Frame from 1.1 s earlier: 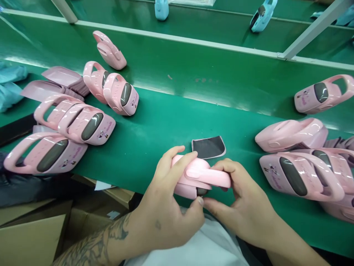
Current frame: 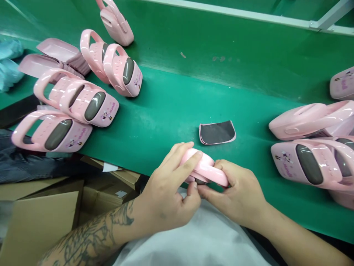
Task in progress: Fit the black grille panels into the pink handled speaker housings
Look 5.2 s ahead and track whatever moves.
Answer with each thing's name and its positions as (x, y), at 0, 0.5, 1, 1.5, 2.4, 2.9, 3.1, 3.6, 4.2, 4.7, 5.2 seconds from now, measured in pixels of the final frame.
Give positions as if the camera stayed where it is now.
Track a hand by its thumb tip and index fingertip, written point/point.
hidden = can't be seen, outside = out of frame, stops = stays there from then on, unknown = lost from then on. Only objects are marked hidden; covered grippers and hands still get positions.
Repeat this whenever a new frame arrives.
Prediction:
pink handled speaker housing: (201, 168) (201, 165) (210, 169) (211, 169) (212, 169) (213, 173) (206, 175) (196, 185) (211, 175) (211, 178) (208, 180)
left hand: (189, 182)/(204, 155) (191, 185)/(195, 146) (200, 187)/(197, 143) (204, 183)/(202, 144) (206, 185)/(204, 143) (208, 176)/(209, 150) (182, 139)/(200, 148) (167, 145)/(193, 160) (213, 197)/(209, 154) (216, 203)/(205, 159) (207, 202)/(207, 159)
right hand: (200, 181)/(214, 187) (203, 179)/(220, 184) (210, 183)/(224, 188) (202, 180)/(232, 191) (214, 182)/(234, 190) (211, 186)/(229, 191) (199, 186)/(219, 193) (187, 192)/(204, 201) (210, 188)/(227, 189) (215, 191)/(230, 187) (208, 191)/(205, 161)

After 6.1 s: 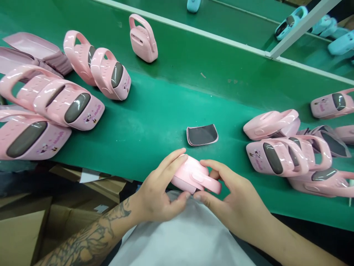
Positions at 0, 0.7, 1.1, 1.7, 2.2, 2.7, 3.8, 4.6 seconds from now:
pink handled speaker housing: (192, 176) (190, 165) (183, 146) (182, 170) (182, 175) (184, 174) (179, 174) (182, 157)
left hand: (187, 193)/(189, 156) (191, 189)/(184, 148) (161, 154)/(163, 130) (182, 192)/(184, 151) (187, 195)/(189, 156) (191, 192)/(190, 158) (185, 187)/(180, 163) (183, 169)/(178, 143)
right hand: (197, 190)/(197, 166) (199, 175)/(197, 150) (189, 164)/(193, 131) (186, 187)/(184, 151) (185, 185)/(181, 156) (188, 184)/(181, 158) (187, 184)/(172, 169) (198, 152)/(194, 138)

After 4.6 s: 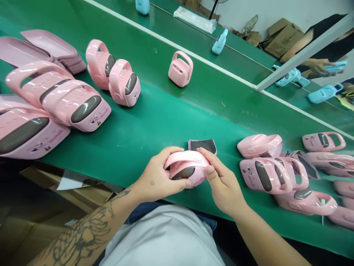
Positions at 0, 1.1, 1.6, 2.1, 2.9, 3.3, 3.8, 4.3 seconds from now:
pink handled speaker housing: (187, 168) (221, 150) (224, 157) (219, 119) (235, 104) (220, 100) (210, 103) (206, 100)
left hand: (188, 180)/(184, 154) (207, 179)/(192, 129) (221, 187)/(215, 140) (166, 86)/(188, 115) unknown
right hand: (205, 164)/(198, 150) (233, 151)/(215, 138) (249, 141)/(211, 134) (261, 125)/(216, 109) (297, 95)/(239, 89) (207, 111)/(216, 109) (206, 114)/(209, 102) (198, 115)/(199, 105)

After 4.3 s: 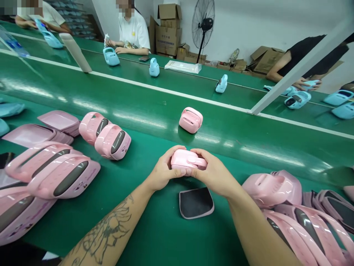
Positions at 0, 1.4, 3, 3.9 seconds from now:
pink handled speaker housing: (186, 161) (184, 151) (97, 190) (123, 140)
black grille panel with pink rim: (196, 202) (196, 202) (199, 205) (223, 160)
left hand: (188, 172)/(185, 149) (179, 141)/(185, 149) (81, 211)/(60, 204) (214, 169)/(216, 151)
right hand: (185, 170)/(188, 153) (187, 171)/(179, 153) (208, 195)/(210, 194) (247, 155)/(220, 144)

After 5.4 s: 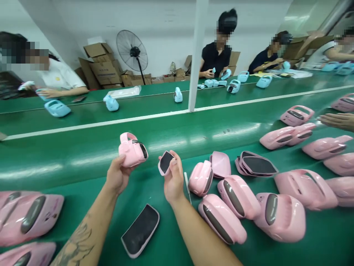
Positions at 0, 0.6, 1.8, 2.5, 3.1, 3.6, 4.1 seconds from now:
pink handled speaker housing: (133, 151) (147, 169) (137, 189) (138, 191) (140, 190) (137, 191) (136, 195)
left hand: (128, 152)/(136, 149) (141, 181)/(135, 161) (121, 192)/(134, 174) (123, 193)/(134, 175) (127, 190)/(135, 174) (127, 195)/(130, 173) (124, 198)/(128, 173)
right hand: (174, 159)/(171, 153) (149, 166)/(153, 162) (137, 213)/(132, 171) (138, 212)/(126, 174) (137, 213)/(129, 171) (133, 219)/(125, 174) (133, 219)/(120, 178)

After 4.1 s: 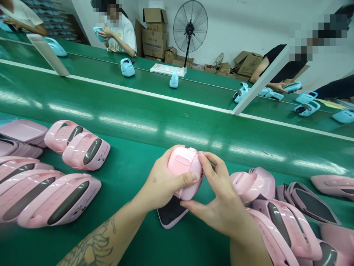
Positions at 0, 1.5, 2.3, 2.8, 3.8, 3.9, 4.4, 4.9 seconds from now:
left hand: (201, 174)/(186, 149) (202, 180)/(190, 152) (203, 176)/(193, 160) (201, 177)/(190, 154) (202, 174)/(190, 156) (202, 172)/(191, 157) (199, 175)/(192, 156) (197, 171)/(189, 154)
right hand: (186, 194)/(197, 152) (184, 198)/(198, 157) (183, 200)/(196, 153) (180, 199)/(195, 152) (180, 199)/(194, 152) (179, 200)/(193, 153) (178, 197)/(189, 150) (175, 194)/(188, 152)

